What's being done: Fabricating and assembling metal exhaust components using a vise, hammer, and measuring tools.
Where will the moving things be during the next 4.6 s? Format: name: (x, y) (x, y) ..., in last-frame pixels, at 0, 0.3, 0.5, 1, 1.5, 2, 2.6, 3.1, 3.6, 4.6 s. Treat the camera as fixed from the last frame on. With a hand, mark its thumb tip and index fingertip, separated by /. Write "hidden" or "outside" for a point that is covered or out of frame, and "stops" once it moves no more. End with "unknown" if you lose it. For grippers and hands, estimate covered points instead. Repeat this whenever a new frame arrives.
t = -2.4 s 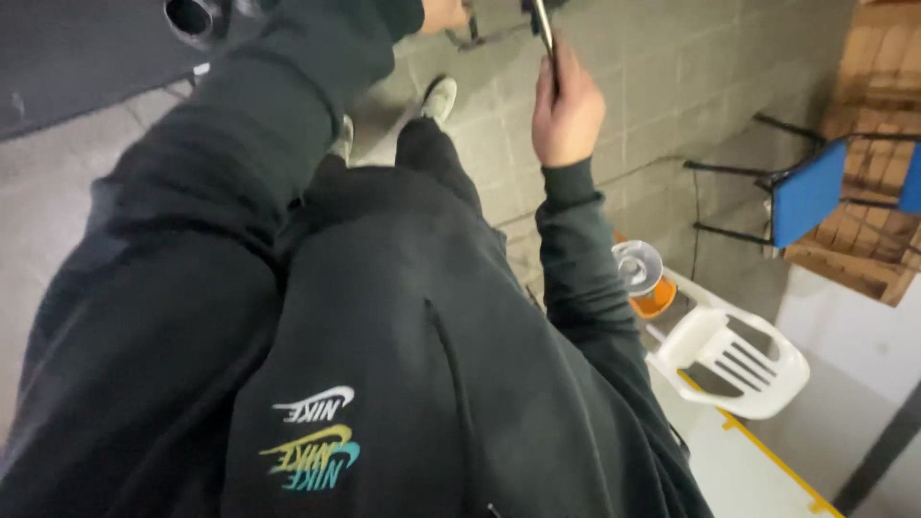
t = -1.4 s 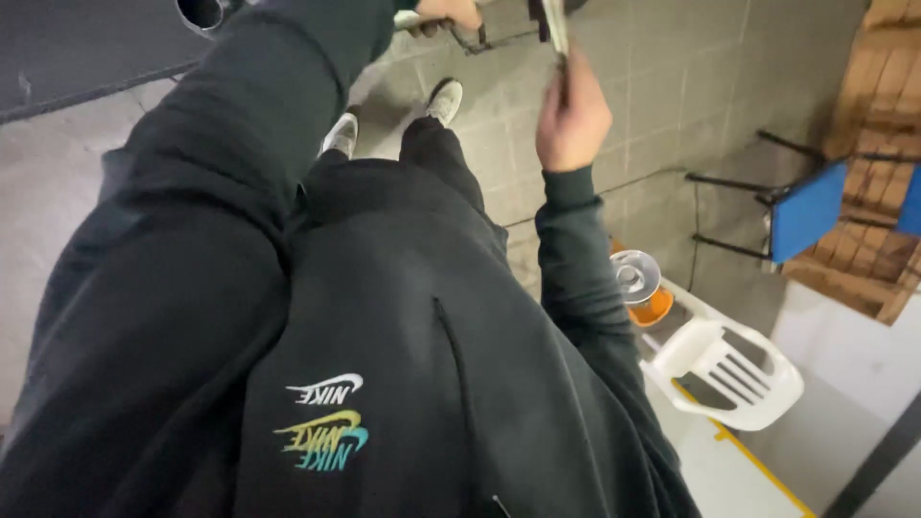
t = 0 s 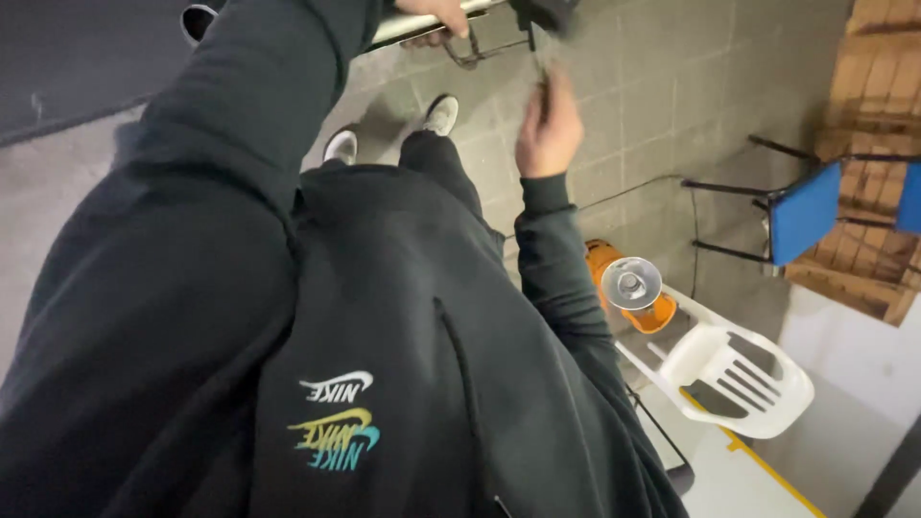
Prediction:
black-headed hammer with steel handle: (547, 40) (527, 59) (529, 68) (548, 93) (559, 81) (544, 88) (539, 64) (546, 57) (517, 42) (554, 54)
curved steel sheet sleeve: hidden (408, 41) (414, 51) (418, 68) (422, 54) (462, 29) (459, 23) (451, 20) (451, 26) (465, 32)
right hand: (552, 103)/(567, 78) (540, 110)/(553, 83) (532, 116)/(543, 91) (533, 123)/(543, 97) (548, 123)/(560, 100) (542, 135)/(552, 114) (534, 122)/(535, 106) (546, 110)/(551, 93) (545, 103)/(546, 85) (555, 102)/(561, 83)

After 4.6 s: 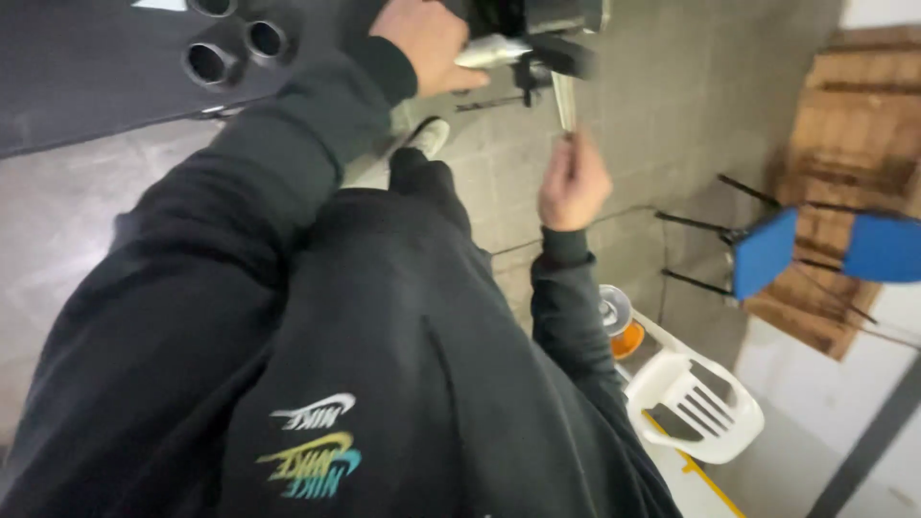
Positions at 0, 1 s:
black-headed hammer with steel handle: (561, 89) (566, 70)

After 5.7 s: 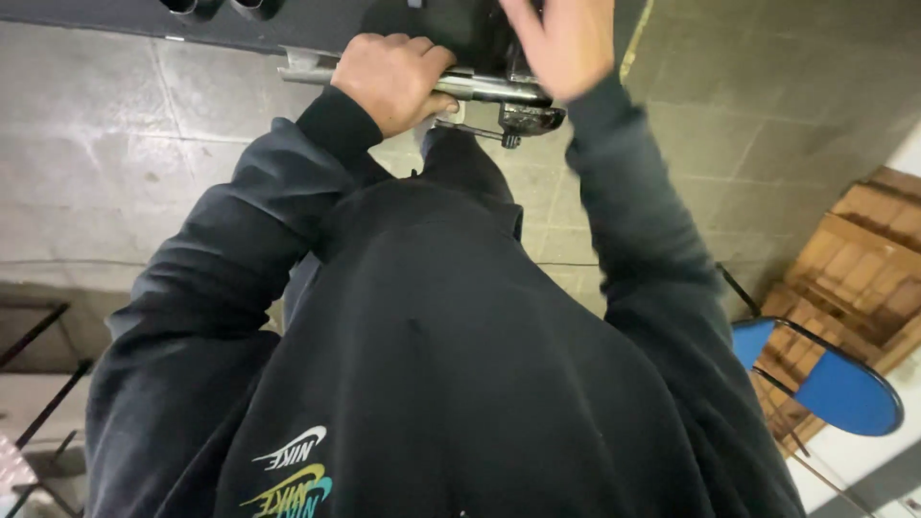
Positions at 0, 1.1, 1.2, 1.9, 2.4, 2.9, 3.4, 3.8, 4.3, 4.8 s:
curved steel sheet sleeve: (396, 78) (424, 83) (423, 83) (377, 91) (384, 85) (390, 83) (383, 85) (405, 82) (393, 91) (391, 79)
left hand: (453, 103)/(442, 59) (431, 99)/(403, 70) (432, 98)/(403, 70) (420, 111)/(401, 117) (437, 73)/(418, 105) (439, 96)/(410, 106) (438, 83)/(413, 104) (402, 61)/(370, 94) (401, 68)/(367, 93) (401, 65)/(363, 83)
right hand: (505, 3)/(513, 5) (467, 108)/(460, 68) (468, 105)/(460, 70) (466, 101)/(453, 74) (470, 110)/(459, 72) (466, 109)/(453, 70) (467, 105)/(456, 71) (480, 110)/(461, 56) (468, 78)/(439, 75) (458, 64)/(440, 73)

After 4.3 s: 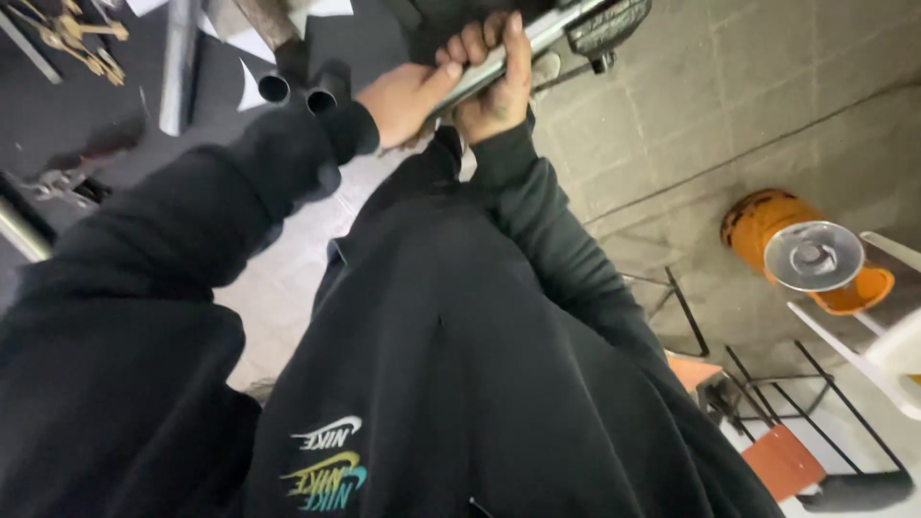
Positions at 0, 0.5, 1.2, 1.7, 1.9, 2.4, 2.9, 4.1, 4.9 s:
curved steel sheet sleeve: (463, 86) (461, 69) (459, 83) (466, 79) (465, 80) (472, 60) (484, 46) (453, 18) (453, 18)
left hand: (455, 62)/(444, 105) (454, 59)/(437, 98) (428, 61)/(422, 115) (431, 59)/(422, 114) (429, 68)/(429, 124) (459, 92)/(425, 80) (458, 93)/(435, 65) (529, 197)/(527, 191) (594, 136)/(582, 137)
right hand: (523, 21)/(494, 40) (508, 14)/(496, 37) (493, 12)/(487, 32) (510, 25)/(494, 33) (526, 66)/(493, 22) (520, 41)/(507, 16) (523, 35)/(510, 13) outside unknown

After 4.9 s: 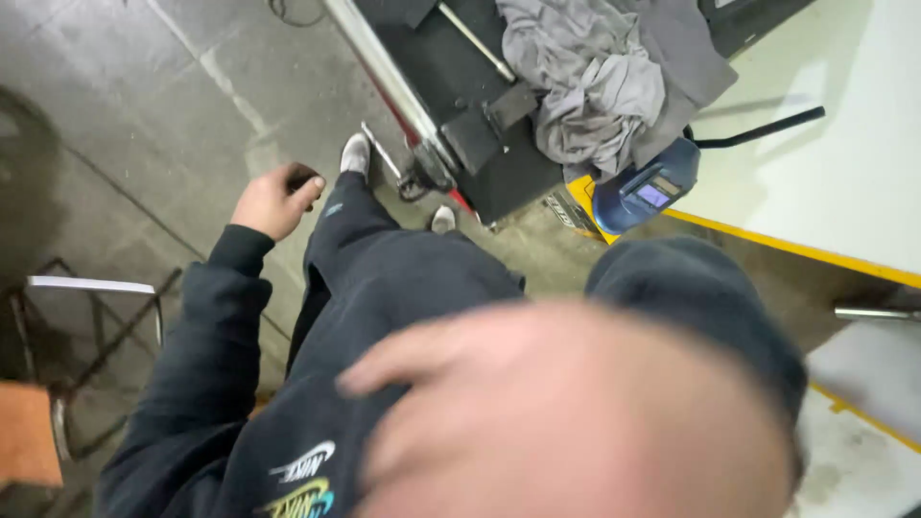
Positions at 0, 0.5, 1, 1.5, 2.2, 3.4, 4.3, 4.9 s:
curved steel sheet sleeve: (371, 58) (371, 58) (395, 67) (402, 77) (408, 82) (385, 40) stops
left hand: (316, 169)/(311, 165) (299, 99)/(315, 80) (365, 28)/(394, 42) (378, 30)/(401, 50) (386, 30)/(402, 51) outside outside/(377, 7) (290, 135)/(315, 125)
right hand: outside/(430, 494) (581, 91)/(573, 89) (550, 52)/(562, 46) (550, 47)/(563, 38) (549, 45)/(564, 39) (550, 40)/(563, 36) (548, 38)/(564, 35) (547, 50)/(563, 42)

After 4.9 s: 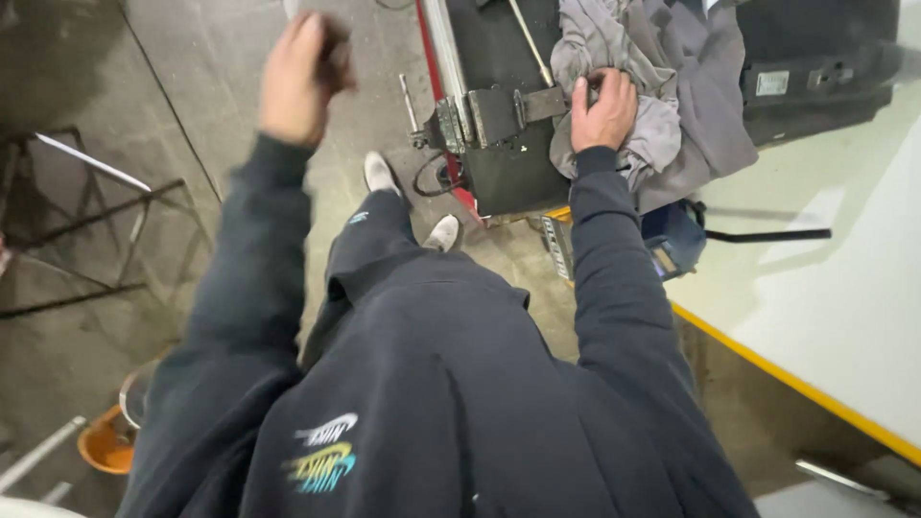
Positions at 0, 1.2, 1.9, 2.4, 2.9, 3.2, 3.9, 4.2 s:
left hand: (311, 35)/(339, 44) outside/(79, 509) (67, 389)/(143, 325) (292, 189)/(297, 189) (442, 60)/(460, 57) (459, 57)/(463, 53) (432, 8)/(453, 26) (451, 10)/(448, 34)

